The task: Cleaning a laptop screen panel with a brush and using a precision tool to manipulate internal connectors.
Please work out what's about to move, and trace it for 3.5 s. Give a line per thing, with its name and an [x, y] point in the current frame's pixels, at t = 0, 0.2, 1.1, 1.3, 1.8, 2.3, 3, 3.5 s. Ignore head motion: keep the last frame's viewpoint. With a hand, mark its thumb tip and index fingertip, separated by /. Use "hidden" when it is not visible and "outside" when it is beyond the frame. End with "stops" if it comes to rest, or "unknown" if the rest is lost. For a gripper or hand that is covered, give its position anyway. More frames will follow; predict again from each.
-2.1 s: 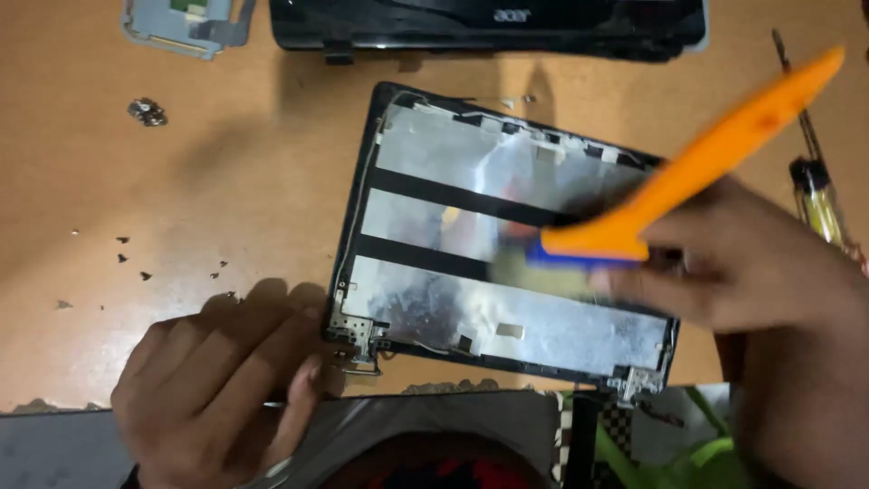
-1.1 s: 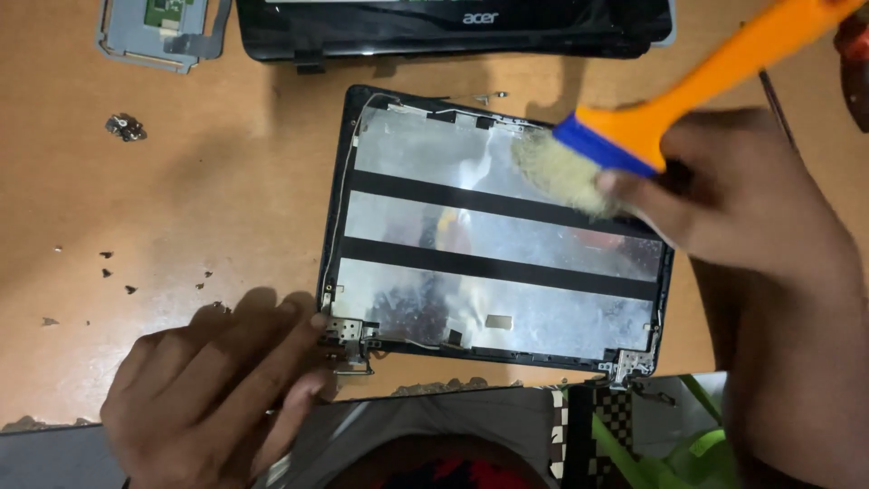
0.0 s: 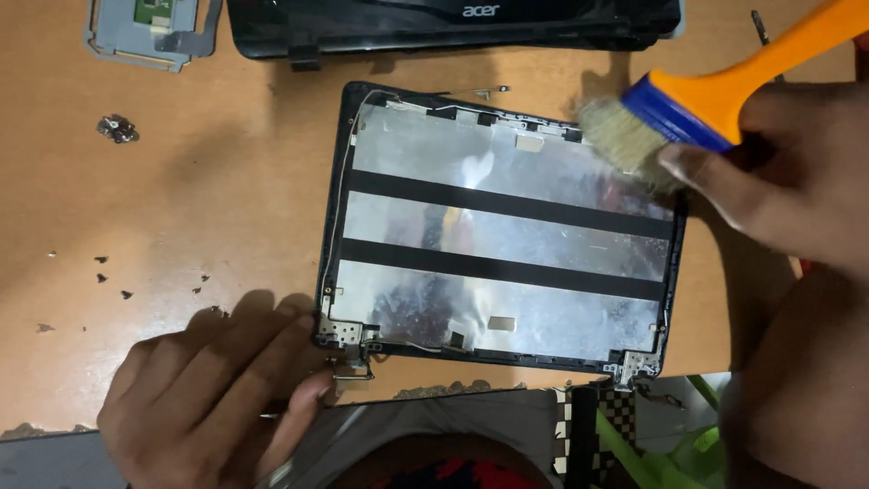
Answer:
orange-handled paintbrush: [729, 91] [706, 119] [698, 112] [702, 94] [683, 146] [695, 117] [703, 128] [694, 128]
left hand: [329, 361]/[310, 324] [332, 361]/[312, 322] [320, 359]/[304, 325] [319, 357]/[303, 322] [318, 355]/[305, 321] [315, 356]/[298, 324] [300, 367]/[298, 338] [290, 351]/[299, 327]
right hand: [669, 167]/[701, 154] [654, 197]/[680, 169] [635, 187]/[682, 190] [646, 161]/[708, 174] [622, 216]/[624, 168] [636, 185]/[715, 191] [631, 196]/[667, 203] [621, 193]/[658, 185]

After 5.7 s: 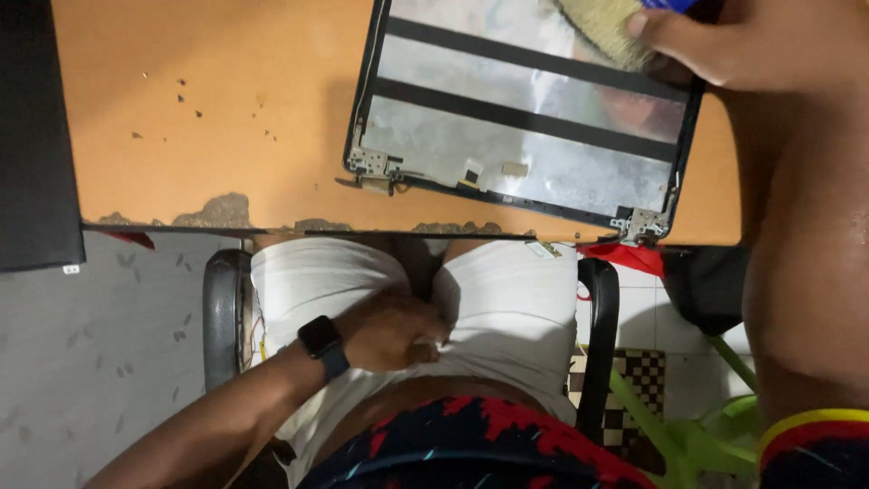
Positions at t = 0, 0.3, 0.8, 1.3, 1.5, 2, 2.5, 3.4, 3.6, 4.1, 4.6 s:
orange-handled paintbrush: [672, 4] outside outside outside outside outside [638, 49] [690, 183] [744, 144] [551, 179] [646, 21]
foil-lined laptop screen lid: [525, 87] [528, 98] [530, 105] [529, 100] [526, 103] [530, 106] [528, 101] [502, 175] [510, 147] [515, 126] [519, 129]
left hand: [439, 356]/[443, 347] [423, 345]/[441, 349] [433, 338]/[423, 317] [419, 316]/[435, 322] [430, 310]/[439, 305] [443, 281]/[447, 283] [434, 291]/[438, 289] [448, 246]/[439, 269] [453, 234]/[465, 235] [404, 238]/[405, 177] [412, 230]/[400, 145]
right hand: [641, 26]/[659, 10] [644, 32]/outside [644, 43]/[641, 1] [644, 42]/outside [638, 43]/[658, 16] [645, 30]/[673, 17] [631, 110]/[579, 85] [640, 226]/[626, 180] [684, 185]/[760, 224] [538, 197]/[546, 188] [594, 69]/[632, 119]

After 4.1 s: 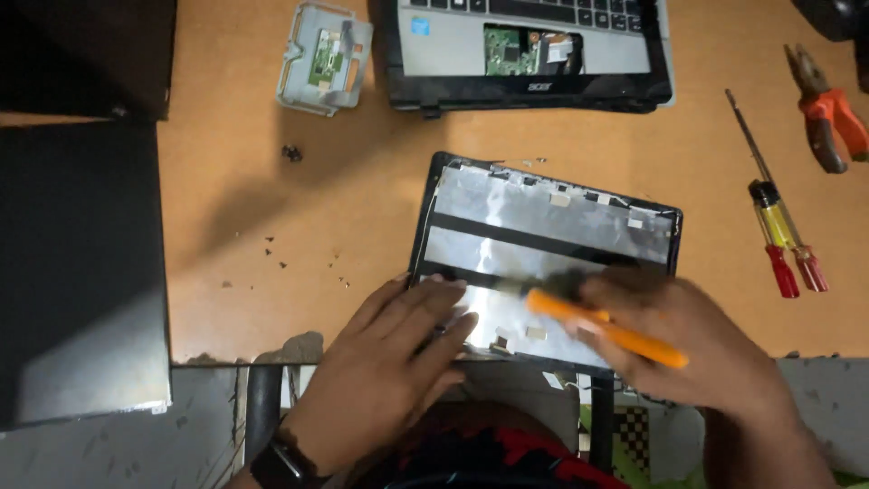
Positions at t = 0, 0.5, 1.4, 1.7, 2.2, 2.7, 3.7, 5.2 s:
orange-handled paintbrush: [581, 315] [643, 190] [731, 214] [762, 227] [698, 313] [759, 283] [557, 263] [679, 328]
left hand: [467, 370]/[470, 321] [472, 362]/[464, 293] [469, 355]/[464, 300] [469, 357]/[465, 302] [470, 356]/[465, 302] [469, 374]/[471, 307] [460, 360]/[451, 322] [454, 361]/[452, 348]
right hand: [573, 331]/[576, 321] [606, 222]/[635, 258] [684, 247]/[730, 288] [699, 256]/[729, 312] [667, 346]/[654, 346] [688, 323]/[707, 357] [530, 303]/[507, 262] [611, 342]/[644, 409]

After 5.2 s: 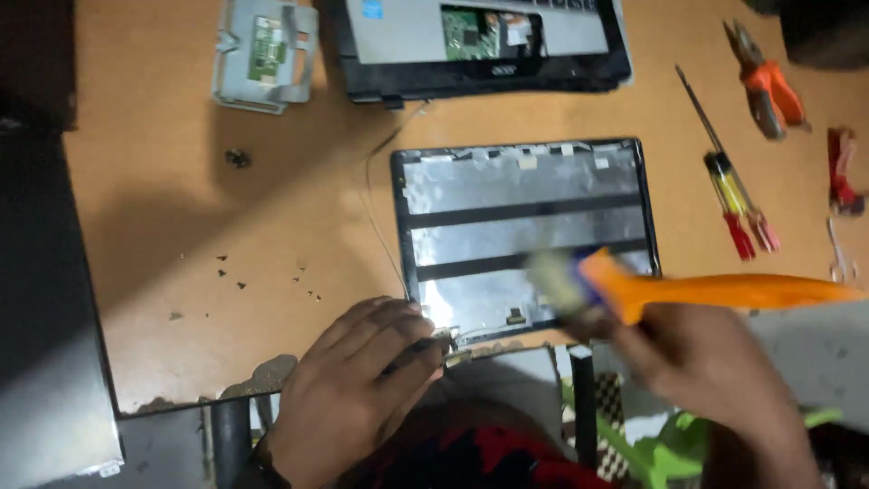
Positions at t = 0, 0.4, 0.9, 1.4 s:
orange-handled paintbrush: [652, 292] [788, 210] [725, 204] [693, 198]
foil-lined laptop screen lid: [527, 242] [529, 233] [540, 235] [551, 242]
right hand: [591, 315]/[629, 375] [731, 236]/[777, 290] [722, 255]/[730, 291] [715, 240]/[709, 252]

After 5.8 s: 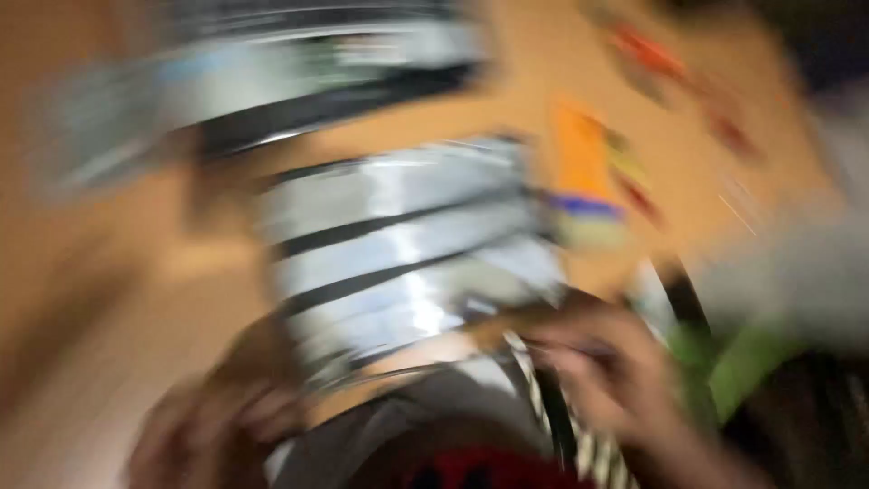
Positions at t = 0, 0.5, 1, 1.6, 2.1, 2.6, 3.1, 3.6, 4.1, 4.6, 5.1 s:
foil-lined laptop screen lid: [410, 255] [410, 255] [410, 255] [410, 255] [410, 255] [410, 255] [410, 255] [410, 255] [410, 255] [431, 206] [432, 204]
long red-handled screwdriver: [509, 346] [573, 361] [492, 336] [553, 324] [492, 319] [460, 306] [478, 293] [449, 311] [436, 320] [444, 329] [441, 336]
right hand: [570, 359]/[565, 347] [599, 360]/[595, 347] [551, 344]/[539, 331] [623, 359]/[607, 330] [442, 318]/[450, 312] [399, 313]/[413, 297] [415, 301]/[426, 288] [370, 333]/[376, 318] [351, 341]/[356, 330] [363, 344]/[372, 333] [360, 347]/[373, 333]

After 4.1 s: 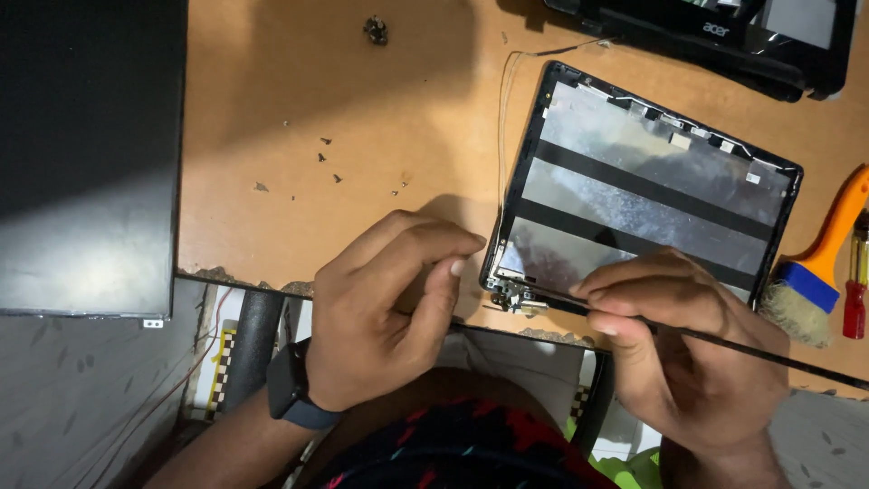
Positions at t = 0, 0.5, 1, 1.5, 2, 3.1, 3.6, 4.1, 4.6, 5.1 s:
long red-handled screwdriver: [760, 353] [756, 365] [755, 371] [746, 371] [749, 375] [728, 364] [744, 369] [751, 362] [776, 381] [776, 376]
left hand: [447, 258]/[474, 246] [465, 264]/[493, 255] [469, 267]/[493, 254] [471, 268]/[494, 254] [475, 270]/[495, 257] [479, 273]/[498, 257] [481, 273]/[498, 260] [501, 271]/[506, 266] [506, 263]/[486, 276] [510, 268]/[510, 268]
right hand: [596, 313]/[603, 304] [607, 322]/[617, 315] [607, 324]/[621, 317] [602, 323]/[613, 314] [597, 324]/[605, 318] [570, 312]/[578, 304] [583, 310]/[591, 306] [605, 307]/[611, 300] [620, 317]/[630, 315] [622, 316]/[633, 313]

